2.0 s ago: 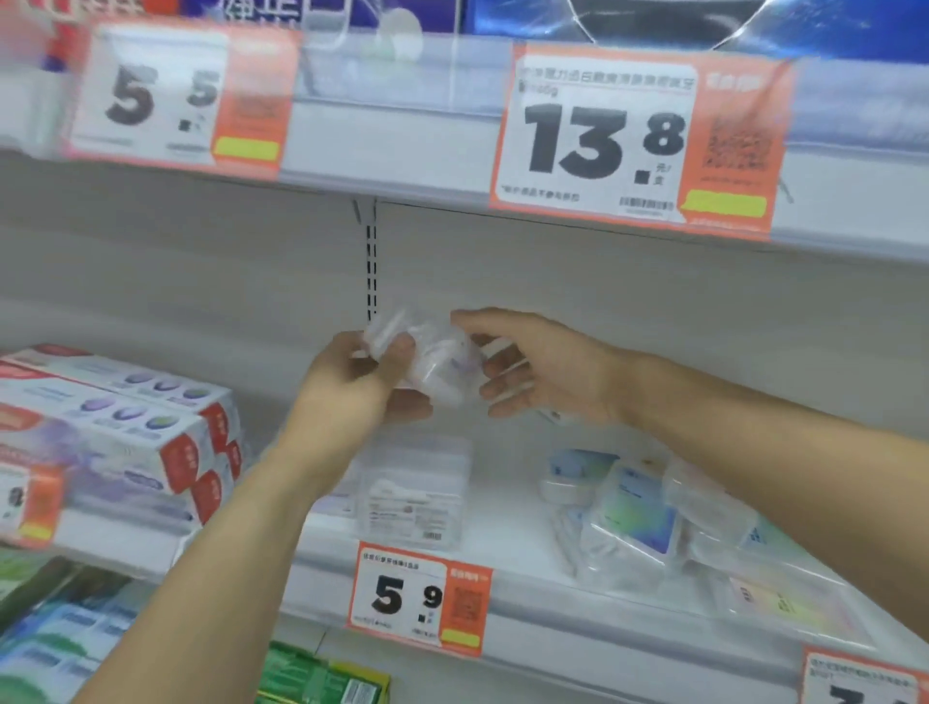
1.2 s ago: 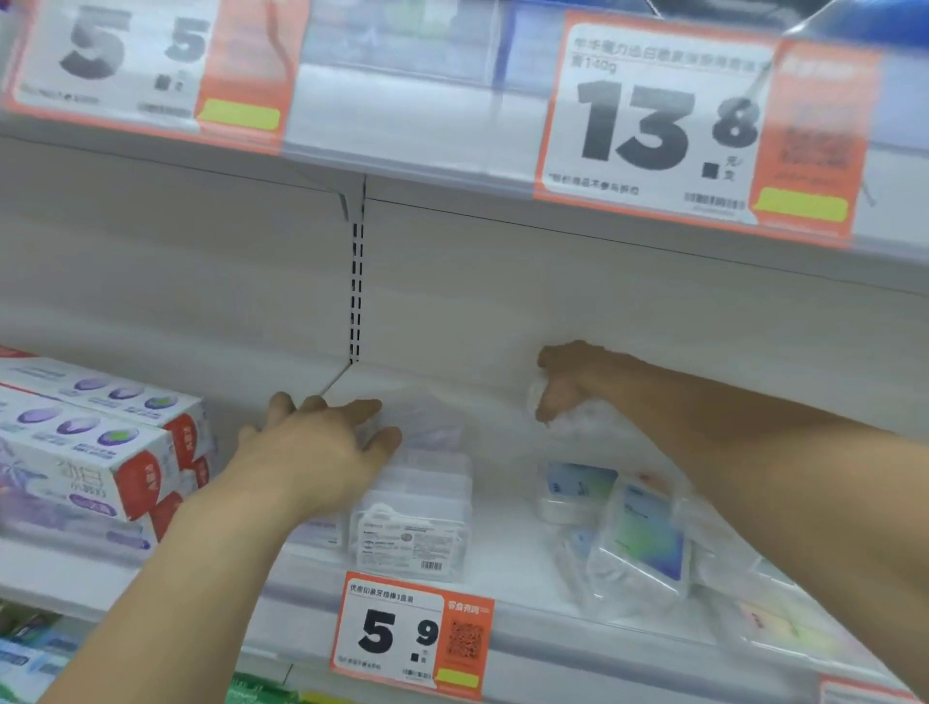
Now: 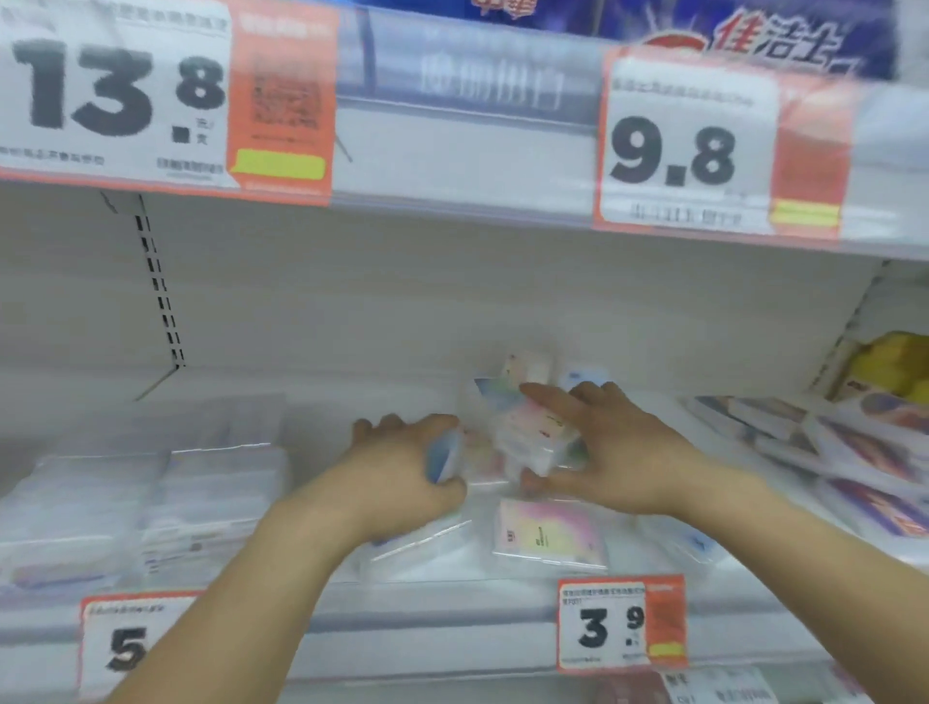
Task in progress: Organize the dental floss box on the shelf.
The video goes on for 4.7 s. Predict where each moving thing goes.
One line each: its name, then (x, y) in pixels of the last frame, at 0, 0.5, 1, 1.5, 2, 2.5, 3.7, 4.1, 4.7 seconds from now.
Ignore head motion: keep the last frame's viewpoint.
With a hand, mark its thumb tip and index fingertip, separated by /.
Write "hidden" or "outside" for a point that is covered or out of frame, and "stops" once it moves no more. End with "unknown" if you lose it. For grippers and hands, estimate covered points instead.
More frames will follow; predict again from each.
blue-green floss box: (418, 544) (418, 544) (418, 544) (418, 544) (418, 544) (418, 544) (418, 544) (470, 527) (446, 533)
blue-green floss box: (443, 457) (429, 434) (401, 433) hidden hidden hidden (466, 463) (478, 459) (461, 460)
blue-green floss box: hidden hidden hidden (505, 468) (490, 466) (497, 471) (568, 464) stops
blue-green floss box: (685, 540) (685, 540) (685, 540) (685, 540) (685, 540) (685, 540) hidden (690, 517) (688, 532)
blue-green floss box: (585, 380) (585, 380) (585, 380) (585, 380) (620, 407) hidden (706, 440) (706, 440) (637, 429)
pink-yellow floss box: (534, 433) (586, 423) (554, 444) (531, 419) (444, 394) (435, 400) (417, 394) stops
left hand: (472, 474)/(468, 409) (455, 456)/(437, 391) (423, 400)/(416, 372) (544, 431)/(520, 379) (470, 389)/(441, 349) (508, 424)/(465, 356) (484, 398)/(428, 391) (485, 489)/(424, 494) (469, 407)/(433, 379)
right hand: (520, 480)/(521, 382) (588, 397)/(600, 371) (562, 431)/(570, 376) (572, 370)/(576, 308) (587, 372)/(602, 376) (557, 417)/(539, 391) (607, 525)/(596, 427) (653, 514)/(660, 469) (652, 409)/(652, 393)

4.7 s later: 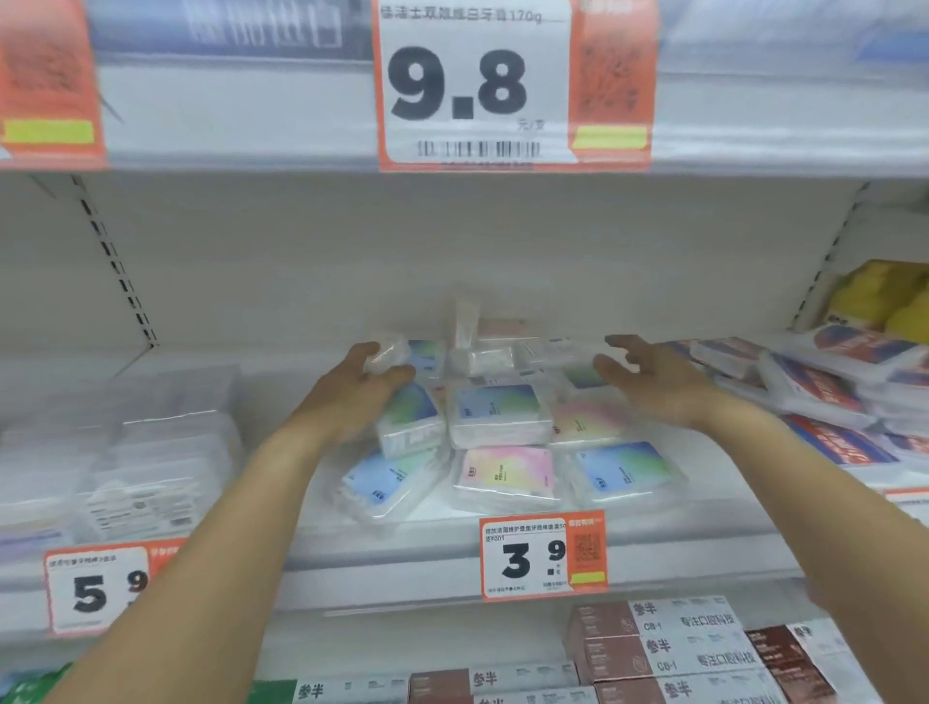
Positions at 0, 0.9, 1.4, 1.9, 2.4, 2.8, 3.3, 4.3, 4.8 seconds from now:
clear floss multipack with purple label: (163, 479) (168, 462) (235, 417) (222, 386) (196, 385) (228, 425) (168, 417) (122, 505) (138, 492)
clear floss multipack with purple label: (36, 491) (22, 483) (19, 473) outside outside outside outside (6, 398) (39, 492)
blue-green floss box: (411, 417) (383, 421) stops
blue-green floss box: (585, 377) (538, 403) hidden hidden hidden hidden hidden hidden hidden
left hand: (410, 365)/(382, 341) (62, 513)/(58, 428) (18, 440)/(53, 415) (108, 401)/(130, 332) (111, 328)/(149, 406) (181, 437)/(194, 339) (81, 438)/(35, 373) outside (17, 493)/(13, 464)
right hand: (597, 357)/(605, 341) (83, 515)/(132, 399) (224, 371)/(258, 413) (232, 354)/(195, 389) (179, 389)/(224, 317) (150, 385)/(226, 328) (158, 438)/(180, 359) (12, 422)/(95, 341) (122, 513)/(147, 436)

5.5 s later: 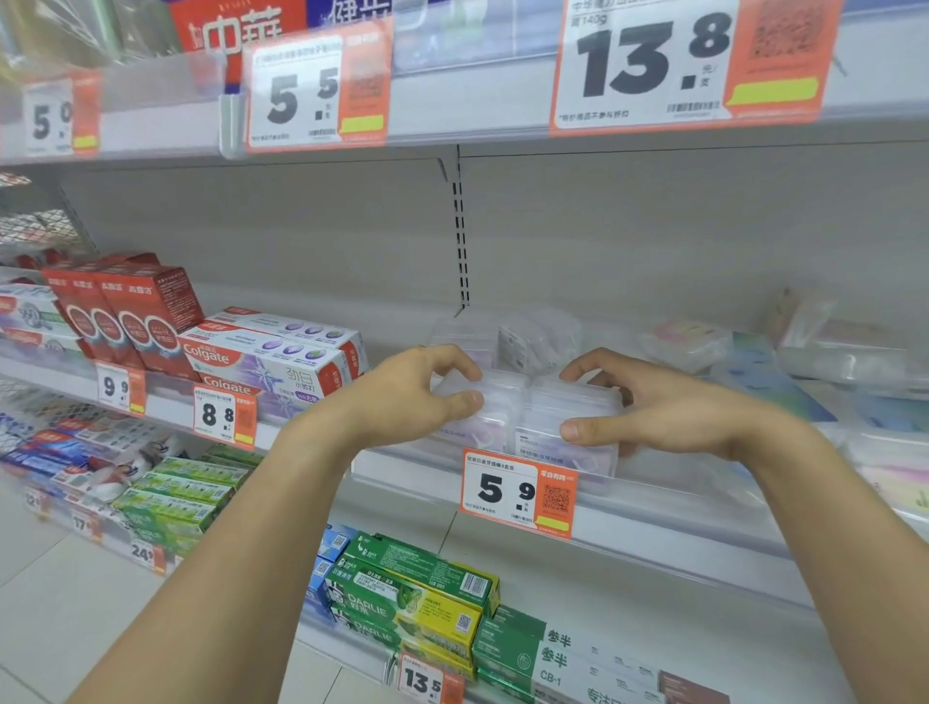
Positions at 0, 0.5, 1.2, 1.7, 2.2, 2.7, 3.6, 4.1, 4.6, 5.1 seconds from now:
clear floss multipack with purple label: (540, 341) (529, 338) (590, 302) (590, 294) (578, 284) (656, 328) (591, 339) (579, 370) stops
clear floss multipack with purple label: (464, 341) (472, 341) (483, 342) (488, 360) hidden hidden (506, 351) (502, 360) stops
left hand: (486, 395)/(487, 377) (458, 308)/(461, 303) (506, 319)/(485, 301) (528, 351)/(521, 324) (563, 240)/(569, 287) (623, 381)/(621, 274) (495, 356)/(493, 333) (498, 355)/(502, 344) stops
right hand: (557, 432)/(557, 385) (506, 341)/(538, 303) (591, 262)/(595, 286) (596, 251)/(592, 268) (593, 356)/(612, 232) (689, 357)/(664, 315) (581, 337)/(594, 300) (575, 382)/(575, 361) stops

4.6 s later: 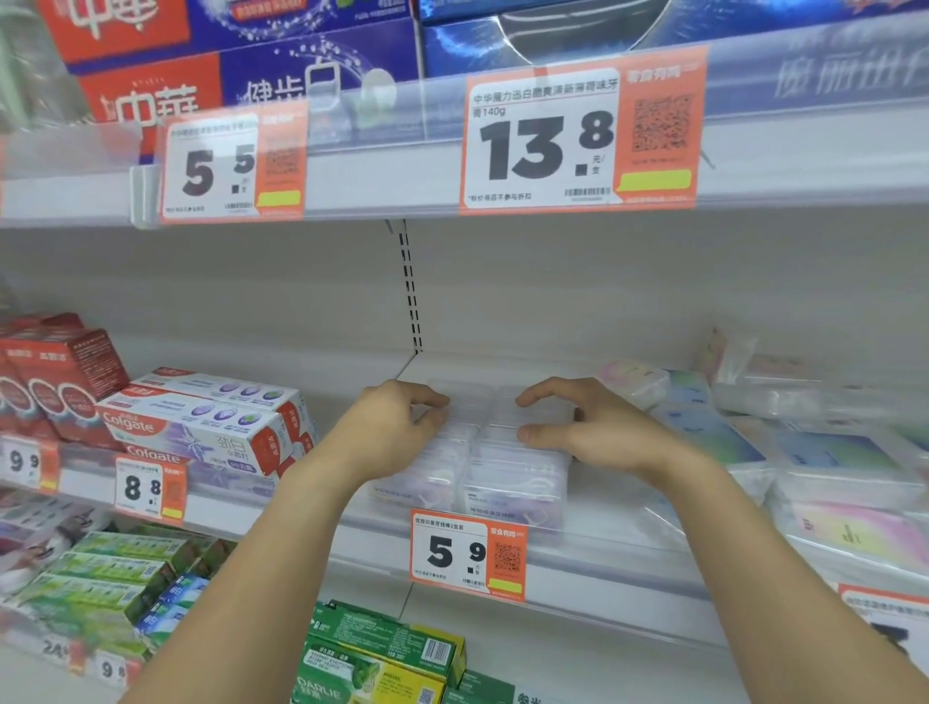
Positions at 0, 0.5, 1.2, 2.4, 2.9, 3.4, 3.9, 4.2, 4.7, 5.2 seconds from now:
clear floss multipack with purple label: (523, 418) (524, 420) (542, 417) hidden hidden hidden hidden hidden hidden hidden
blue-green floss box: hidden hidden (709, 511) (718, 490) (696, 512) (734, 520) (751, 524) (759, 524) stops
blue-green floss box: (718, 443) (718, 443) (718, 443) (790, 435) (800, 514) (848, 525) (861, 537) (869, 536) (885, 540) (885, 540)
pink-yellow floss box: (856, 533) (856, 533) (856, 533) (856, 533) (856, 533) (856, 533) (856, 533) (856, 533) (856, 533) (788, 439)
left hand: (442, 404)/(449, 395) (448, 406)/(450, 395) (732, 490)/(689, 445) (760, 473)/(766, 427) (751, 511)/(728, 466) (789, 526)/(768, 475) (812, 534)/(786, 481) (856, 530)/(805, 482) (821, 400)/(808, 417) (808, 467)/(747, 425)
right hand: (516, 430)/(514, 405) (519, 434)/(515, 408) (753, 527)/(736, 424) (824, 474)/(814, 415) (808, 547)/(757, 447) (881, 596)/(841, 518) (874, 611)/(823, 526) (900, 594)/(835, 494) (926, 478)/outside outside

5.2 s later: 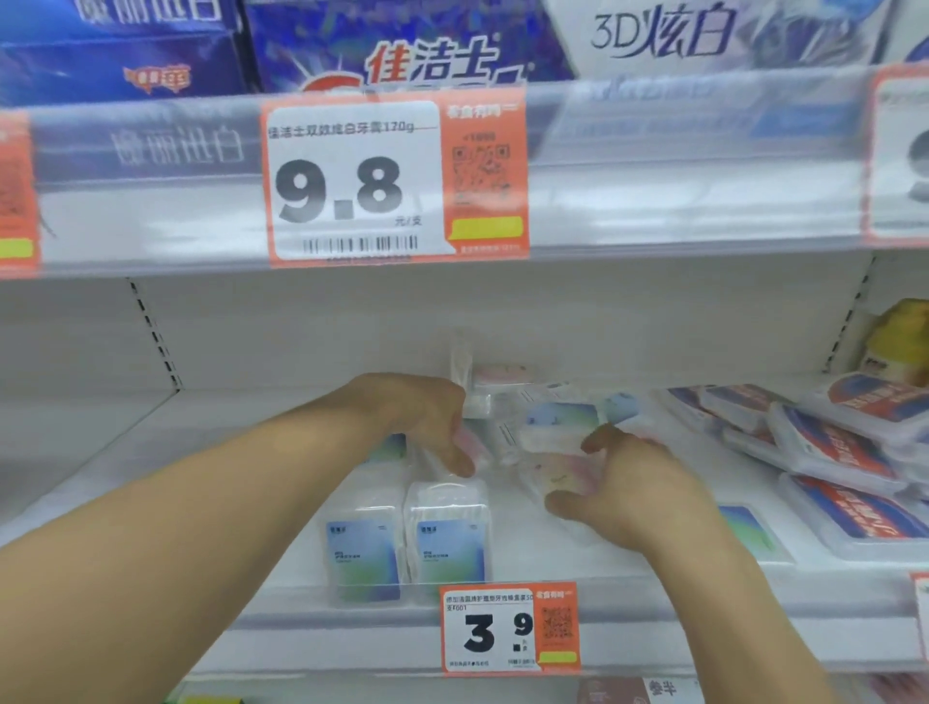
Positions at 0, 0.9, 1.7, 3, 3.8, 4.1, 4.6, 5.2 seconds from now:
blue-green floss box: (560, 422) (560, 422) (560, 422) (589, 419) (541, 345) (427, 367) (340, 451) (365, 475)
blue-green floss box: (748, 534) (748, 534) (748, 534) (717, 525) (696, 361) (633, 358) (464, 420) (438, 467)
pink-yellow floss box: (462, 447) (478, 427) (531, 528) (531, 538) stops
pink-yellow floss box: (559, 476) (573, 493) (618, 527) (614, 537) stops
left hand: (473, 471)/(444, 436) (487, 412)/(493, 373) (568, 479)/(554, 482) (626, 409)/(611, 420) (534, 366)/(546, 303) (418, 359)/(426, 304) (340, 442)/(361, 405) (366, 449)/(382, 474)
right hand: (550, 497)/(586, 446) (558, 434)/(583, 440) (621, 490)/(606, 486) (695, 514)/(740, 498) (670, 355)/(704, 360) (633, 350)/(668, 303) (472, 415)/(464, 366) (429, 457)/(420, 451)

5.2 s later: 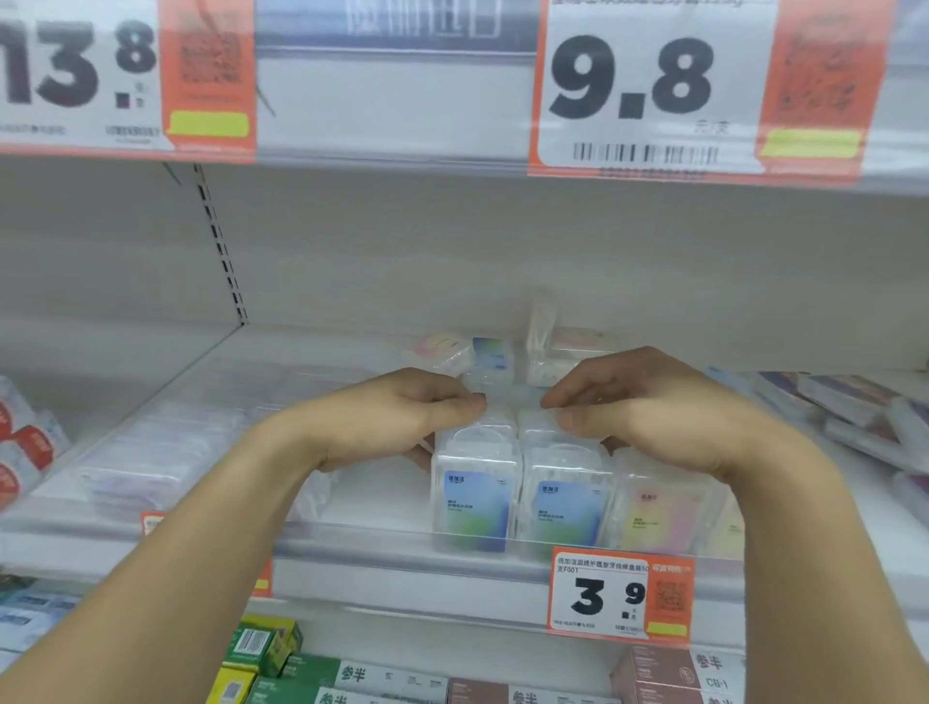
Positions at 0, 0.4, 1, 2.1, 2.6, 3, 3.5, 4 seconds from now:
pink-yellow floss box: hidden hidden hidden (784, 374) (730, 368) (733, 385) (724, 424) (716, 437)
pink-yellow floss box: (617, 411) (617, 411) (617, 411) (650, 356) (595, 353) (617, 373) (619, 416) (629, 430)
left hand: (483, 401)/(491, 428) (490, 405)/(499, 424) (450, 347)/(457, 364) (681, 336)/(663, 351) (627, 312)/(606, 341) (679, 354)/(616, 346) (658, 393)/(643, 413) (672, 419)/(632, 441)
right hand: (551, 416)/(541, 409) (551, 430)/(553, 423) (579, 353)/(587, 361) (792, 346)/(807, 351) (743, 349)/(779, 316) (737, 380)/(752, 360) (738, 381)/(723, 400) (726, 408)/(709, 424)

